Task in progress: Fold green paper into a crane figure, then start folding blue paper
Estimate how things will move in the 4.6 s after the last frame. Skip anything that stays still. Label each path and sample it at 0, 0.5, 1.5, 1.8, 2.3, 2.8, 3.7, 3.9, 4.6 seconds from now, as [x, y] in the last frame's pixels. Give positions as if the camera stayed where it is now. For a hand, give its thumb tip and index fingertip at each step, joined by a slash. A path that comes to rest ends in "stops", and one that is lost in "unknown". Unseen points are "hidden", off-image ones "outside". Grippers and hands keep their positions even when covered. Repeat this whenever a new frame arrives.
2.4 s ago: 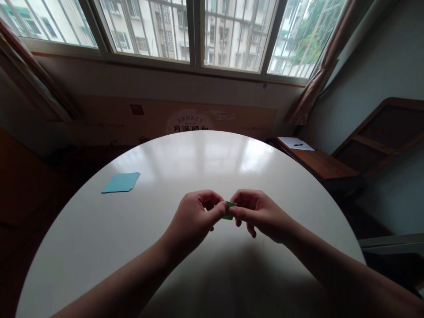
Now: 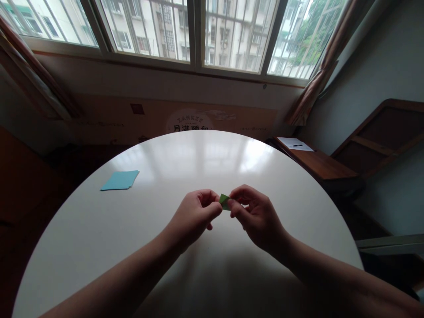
folded green paper: [225, 201] [232, 193] [227, 201] [229, 200] [228, 192] [230, 203] [229, 206] [230, 207] [227, 206]
left hand: [223, 208]/[221, 211] [220, 200]/[220, 200] [220, 210]/[219, 216] [224, 205]/[224, 209] [229, 199]/[224, 212] [227, 199]/[227, 198] [232, 202]/[227, 212] [233, 202]/[228, 214] [230, 200]/[223, 211]
right hand: [227, 201]/[229, 206] [235, 191]/[239, 197] [231, 209]/[232, 213] [231, 209]/[232, 210] [225, 200]/[226, 203] [224, 207]/[227, 208] [227, 206]/[231, 213] [229, 207]/[237, 213] [229, 200]/[230, 208]

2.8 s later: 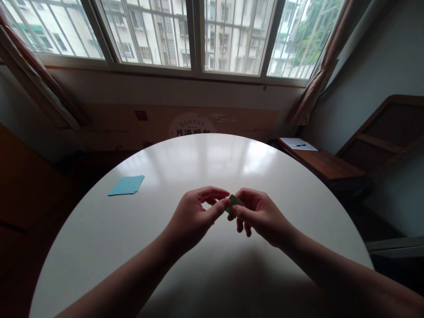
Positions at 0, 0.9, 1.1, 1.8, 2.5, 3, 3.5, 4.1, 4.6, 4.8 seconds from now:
folded green paper: [234, 205] [233, 208] [234, 209] [231, 208] [233, 204] [230, 210] [229, 207] [230, 215] [230, 216] [227, 218]
left hand: [230, 201]/[230, 201] [235, 204]/[231, 214] [237, 204]/[232, 216] [234, 202]/[227, 213] [233, 202]/[232, 208] [229, 204]/[232, 212] [227, 201]/[229, 207] [231, 211]/[230, 215] [229, 214]/[228, 215] [226, 216]/[225, 216]
right hand: [228, 209]/[231, 210] [231, 208]/[235, 215] [233, 209]/[241, 215] [232, 202]/[234, 210] [236, 196]/[239, 203] [231, 205]/[233, 210] [233, 200]/[234, 208] [233, 210]/[233, 212] [232, 212]/[232, 213] [231, 215]/[232, 214]

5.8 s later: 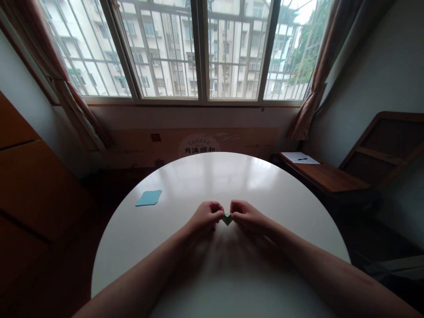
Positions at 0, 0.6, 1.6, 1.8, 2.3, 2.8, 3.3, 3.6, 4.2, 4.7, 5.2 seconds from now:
folded green paper: [227, 219] [228, 218] [229, 217] [227, 218] [229, 217] [228, 214] [226, 213] stops
left hand: [224, 216]/[224, 217] [226, 211]/[225, 215] [229, 212]/[226, 217] [228, 212]/[226, 216] [229, 211]/[227, 215] [226, 210]/[225, 206] [223, 209]/[223, 204] [223, 207]/[217, 208] [218, 211]/[225, 206] [224, 209]/[225, 211] [224, 212]/[227, 210]
right hand: [232, 218]/[233, 218] [231, 215]/[232, 217] [229, 214]/[231, 216] [229, 213]/[231, 217] [231, 213]/[232, 213] [232, 211]/[233, 212] [230, 209]/[232, 209] stops

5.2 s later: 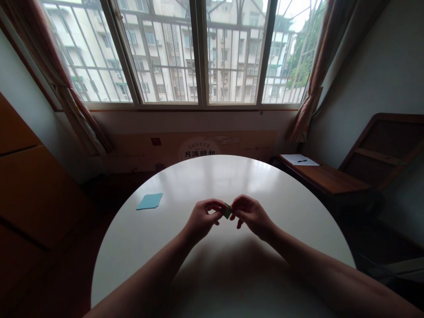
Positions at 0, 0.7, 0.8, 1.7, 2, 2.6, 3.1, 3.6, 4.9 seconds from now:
left hand: [226, 212]/[228, 210] [227, 212]/[228, 211] [227, 212]/[227, 211] [234, 214]/[231, 207] [234, 215]/[232, 206] [234, 216]/[233, 206] [232, 218]/[232, 205] [232, 217]/[233, 208] [228, 209]/[231, 203]

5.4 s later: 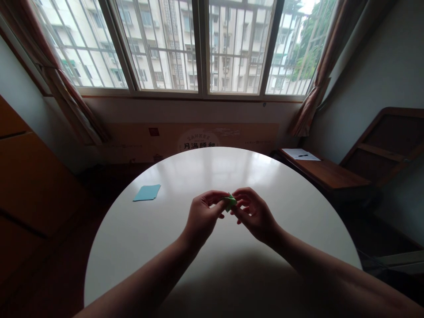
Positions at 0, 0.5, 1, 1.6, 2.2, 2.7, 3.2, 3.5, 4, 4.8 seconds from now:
left hand: [231, 200]/[231, 197] [231, 199]/[225, 199] [232, 200]/[219, 203] [226, 194]/[227, 199] [232, 200]/[223, 201] [232, 199]/[226, 200] [234, 201]/[230, 196] [233, 201]/[231, 197] [230, 202]/[231, 202] [232, 206]/[233, 201]

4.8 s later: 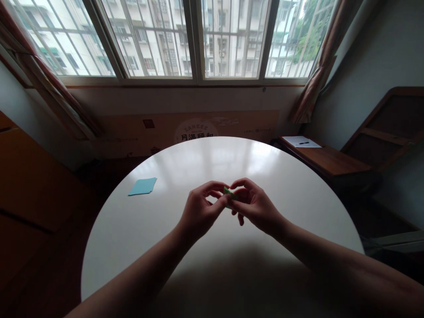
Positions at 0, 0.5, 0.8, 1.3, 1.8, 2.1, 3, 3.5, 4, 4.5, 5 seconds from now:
left hand: [229, 197]/[230, 192] [224, 195]/[228, 191] [223, 191]/[225, 187] [233, 196]/[231, 193] [226, 184]/[229, 191] [225, 185]/[226, 194] [230, 190]/[228, 195] [228, 188]/[227, 195] [227, 187]/[227, 197] [227, 188]/[226, 196] [231, 194]/[230, 197]
right hand: [226, 203]/[231, 192] [224, 205]/[231, 193] [225, 205]/[232, 194] [226, 205]/[233, 194] [230, 202]/[235, 191] [229, 202]/[233, 190] [230, 198]/[234, 190] [230, 197]/[231, 198] [231, 197]/[237, 200] [231, 195]/[233, 198] [228, 198]/[228, 199]

